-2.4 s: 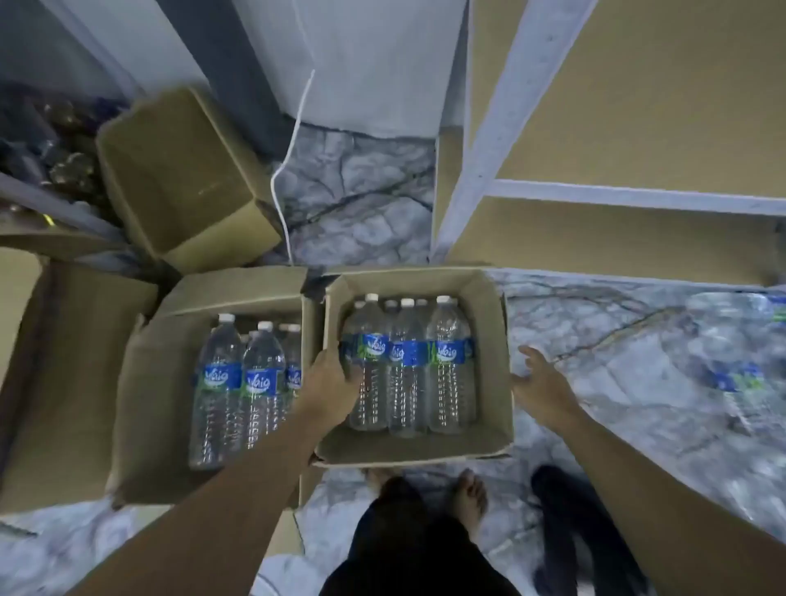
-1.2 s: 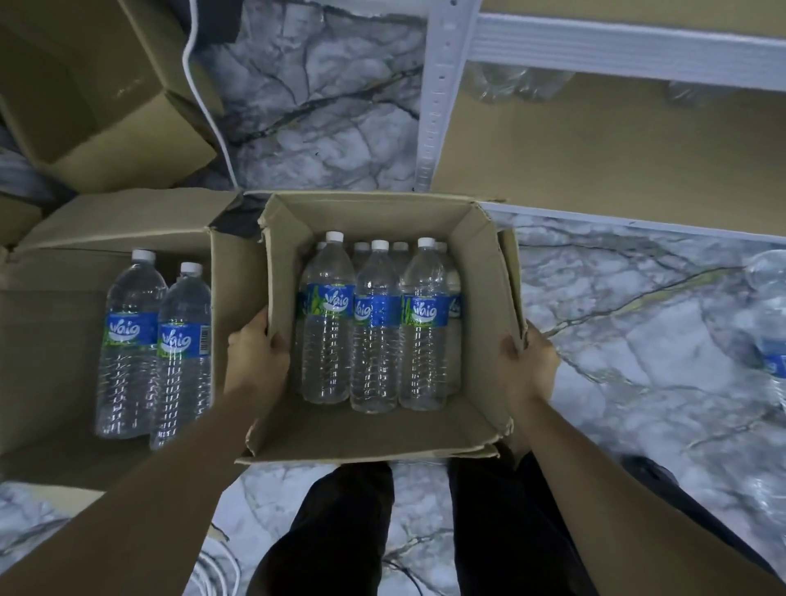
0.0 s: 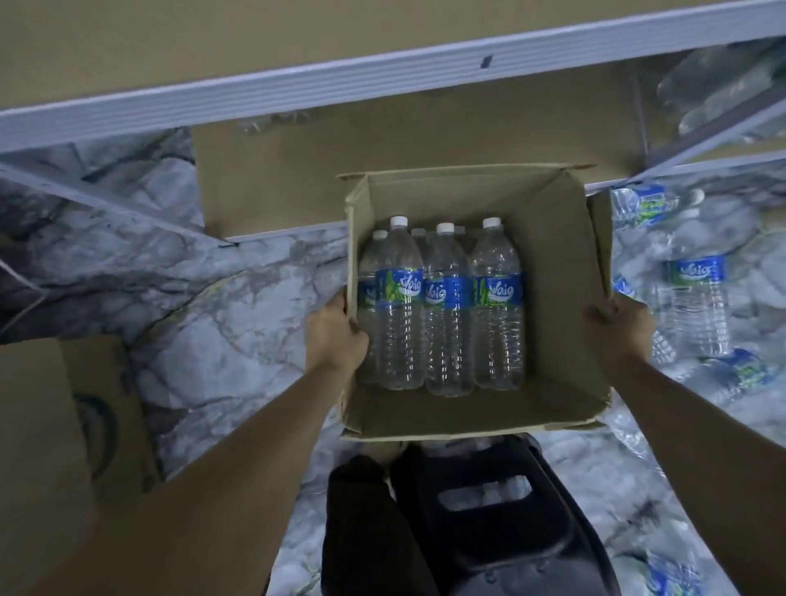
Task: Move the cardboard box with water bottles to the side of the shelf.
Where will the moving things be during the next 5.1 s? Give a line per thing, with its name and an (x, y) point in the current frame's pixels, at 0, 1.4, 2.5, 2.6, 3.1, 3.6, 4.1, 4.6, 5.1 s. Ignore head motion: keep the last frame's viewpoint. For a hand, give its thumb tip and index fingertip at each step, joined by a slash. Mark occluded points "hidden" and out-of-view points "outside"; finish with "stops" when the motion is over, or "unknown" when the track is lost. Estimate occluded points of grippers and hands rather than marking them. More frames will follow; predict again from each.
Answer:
open cardboard box of water bottles: (473, 305) (453, 308) stops
open cardboard box of water bottles: (68, 455) (68, 455) (99, 428) (96, 431) (97, 443) (151, 474) (178, 507) (196, 533) (191, 545)
left hand: (345, 323)/(353, 295) outside outside outside outside outside outside outside outside
right hand: (600, 315)/(607, 327) (76, 415)/(84, 407) (11, 485)/(40, 466) (21, 484)/(48, 466) (64, 458)/(72, 455) (128, 451)/(139, 448) (110, 496)/(121, 504) (117, 522)/(129, 528) (115, 535)/(117, 510)

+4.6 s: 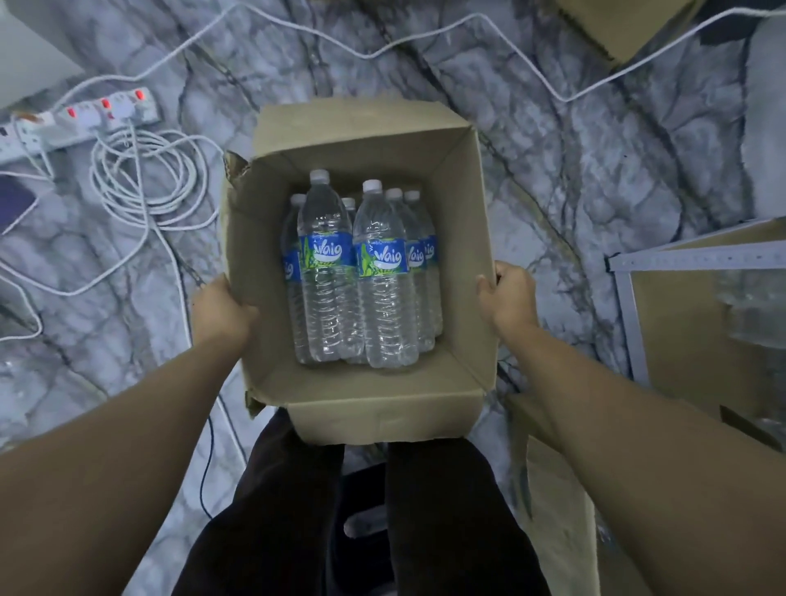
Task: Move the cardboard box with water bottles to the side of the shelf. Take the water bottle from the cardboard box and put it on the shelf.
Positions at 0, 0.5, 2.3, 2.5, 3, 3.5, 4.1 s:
open cardboard box of water bottles: (361, 270) (357, 270) (462, 344) (462, 344) hidden hidden hidden
clear water bottle with blue label: hidden hidden (668, 541) (668, 541) (626, 512) (605, 503) (601, 502)
clear water bottle with blue label: hidden hidden (681, 588) (681, 588) (628, 549) (602, 531) (597, 530)
left hand: (242, 304)/(236, 296) (257, 297)/(224, 285) outside (705, 571)/(691, 565) (635, 520)/(642, 482) (614, 518)/(627, 471) (607, 513)/(618, 478)
right hand: (483, 275)/(480, 287) (479, 279)/(481, 265) outside/(721, 595) outside/(683, 573) (638, 535)/(647, 545) (611, 512)/(610, 519) (602, 511)/(605, 526)

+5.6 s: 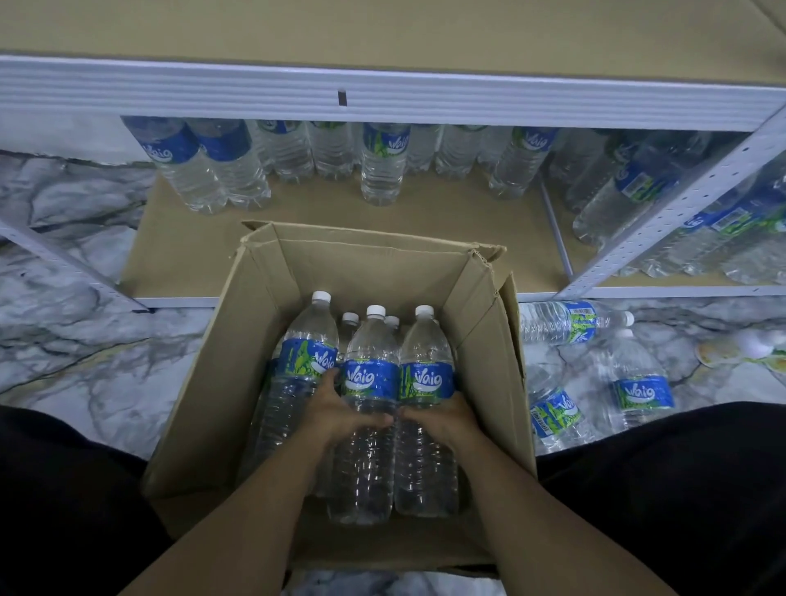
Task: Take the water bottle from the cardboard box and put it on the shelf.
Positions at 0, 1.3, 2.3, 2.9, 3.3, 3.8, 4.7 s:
clear water bottle with blue label: (367, 415) (373, 325) outside outside outside outside outside
clear water bottle with blue label: (426, 412) (457, 342) outside outside outside outside outside
left hand: (389, 423)/(340, 375) (416, 366)/(352, 291) outside outside outside outside outside
right hand: (389, 416)/(418, 398) (411, 366)/(458, 327) outside outside outside outside outside

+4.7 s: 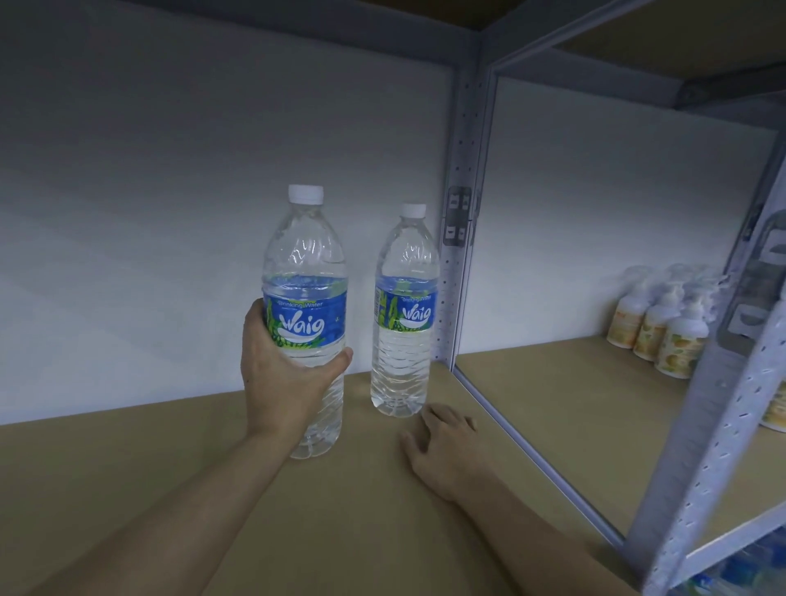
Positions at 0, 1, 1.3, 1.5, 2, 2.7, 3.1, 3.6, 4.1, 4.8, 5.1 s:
clear water bottle with blue label: (306, 323) (321, 320) (322, 320) (321, 320) (324, 317) stops
left hand: (352, 355)/(286, 301) (355, 395)/(306, 351) (355, 401)/(309, 359) (354, 403)/(310, 358) (356, 399)/(308, 354) (351, 410)/(299, 369) (261, 503)/(274, 480) outside outside outside outside
right hand: (406, 430)/(421, 401) (404, 432)/(419, 407) (405, 431)/(420, 405) (404, 431)/(420, 404) (405, 432)/(421, 404) (405, 431)/(422, 410) (383, 447)/(378, 422) outside outside outside outside

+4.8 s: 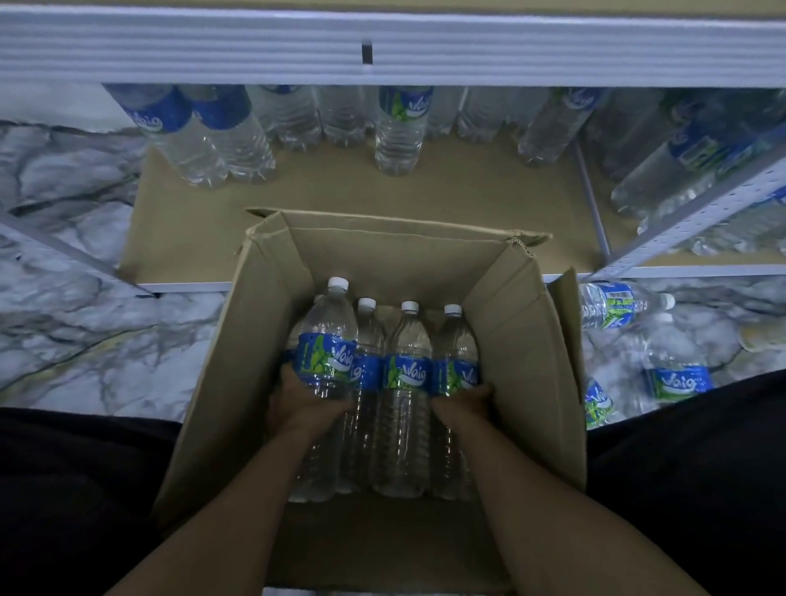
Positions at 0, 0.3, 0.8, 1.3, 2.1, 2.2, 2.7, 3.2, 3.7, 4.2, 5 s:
clear water bottle with blue label: (324, 387) (326, 388) (337, 400) (347, 400) (356, 378) (356, 377) (314, 272) hidden hidden hidden hidden
clear water bottle with blue label: (456, 399) (456, 400) (448, 415) (448, 408) (441, 387) (444, 386) (676, 324) hidden hidden outside outside
left hand: (358, 399)/(299, 365) (359, 400)/(305, 371) (366, 421)/(329, 394) (382, 414)/(328, 377) (388, 394)/(344, 359) (394, 394)/(346, 353) (444, 306)/(255, 170) unknown
right hand: (427, 398)/(478, 382) (426, 407)/(475, 395) (404, 395)/(444, 405) (414, 407)/(475, 396) (409, 400)/(453, 372) (407, 394)/(457, 363) (457, 300)/(571, 239) unknown

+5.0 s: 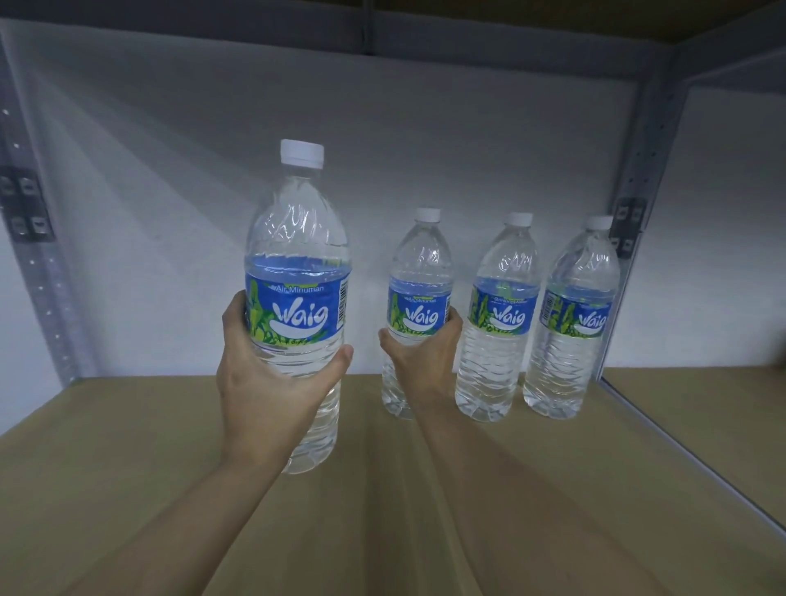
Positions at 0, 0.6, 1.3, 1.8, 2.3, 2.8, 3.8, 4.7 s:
clear water bottle with blue label: (297, 310) (305, 317) (325, 306) (322, 308) (328, 310) (327, 310) (328, 311) (311, 333)
left hand: (351, 355)/(268, 289) (350, 358)/(273, 296) (362, 334)/(298, 285) (354, 340)/(302, 296) (359, 346)/(314, 305) (358, 347)/(312, 304) (360, 357)/(308, 324) (297, 553)/(312, 526)
right hand: (377, 332)/(438, 306) (382, 380)/(425, 348) (405, 430)/(428, 405) (404, 431)/(427, 405) (404, 431)/(425, 411) (403, 430)/(426, 406) (405, 430)/(425, 410) (423, 529)/(421, 497)

